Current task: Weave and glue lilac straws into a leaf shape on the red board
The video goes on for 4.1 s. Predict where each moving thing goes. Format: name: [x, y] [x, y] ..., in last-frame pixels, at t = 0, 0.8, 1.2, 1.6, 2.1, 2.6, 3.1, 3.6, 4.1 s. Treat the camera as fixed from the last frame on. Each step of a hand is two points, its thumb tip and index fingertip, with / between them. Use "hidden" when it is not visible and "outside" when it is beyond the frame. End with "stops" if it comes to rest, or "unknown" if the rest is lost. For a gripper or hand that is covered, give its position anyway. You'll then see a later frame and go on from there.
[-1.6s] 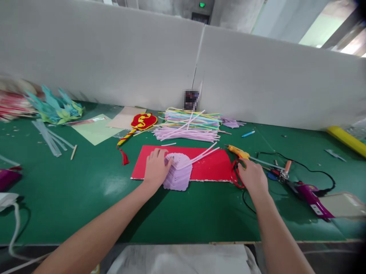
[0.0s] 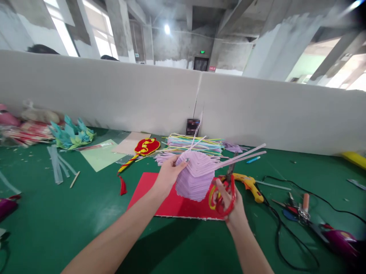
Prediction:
lilac woven straw leaf: [194, 175] [196, 176] [179, 159] [174, 155] [180, 161] [187, 168] [188, 165] [193, 170] [193, 170]
scissors with red and yellow handles: [225, 190] [224, 187] [216, 183] [208, 186] [211, 190] [212, 192] [213, 193] stops
left hand: [190, 161]/[189, 158] [197, 174]/[195, 170] [181, 157]/[180, 155] [176, 151]/[175, 146] [182, 158]/[181, 153] [189, 164]/[188, 161] [189, 161]/[187, 157] [196, 169]/[193, 163] [196, 170]/[193, 164]
right hand: [217, 180]/[218, 182] [217, 177]/[217, 176] [211, 182]/[211, 174] [203, 195]/[205, 180] [204, 188]/[204, 185] [206, 188]/[204, 186] [207, 187]/[204, 188] [210, 184]/[206, 191] [211, 184]/[208, 191]

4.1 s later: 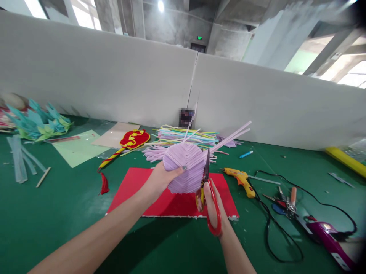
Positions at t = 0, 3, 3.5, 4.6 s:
right hand: [203, 183]/[200, 190] [201, 186]/[197, 187] [201, 186]/[196, 182] [201, 186]/[197, 187]

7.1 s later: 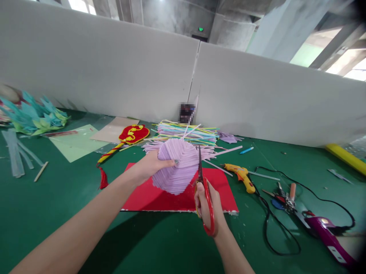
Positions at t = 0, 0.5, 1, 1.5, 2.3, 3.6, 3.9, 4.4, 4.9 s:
lilac woven straw leaf: [176, 166] [177, 166] [174, 159] [182, 167] [183, 189] [179, 193] [180, 191] [175, 190] [170, 187]
scissors with red and yellow handles: hidden [203, 190] [201, 195] [200, 200] [205, 212] stops
left hand: [179, 163]/[179, 156] [180, 162]/[179, 156] [175, 157]/[174, 151] [183, 164]/[182, 157] [186, 187]/[182, 179] [176, 179]/[176, 179] [172, 177]/[172, 173] [166, 176]/[166, 176] [161, 175]/[158, 175]

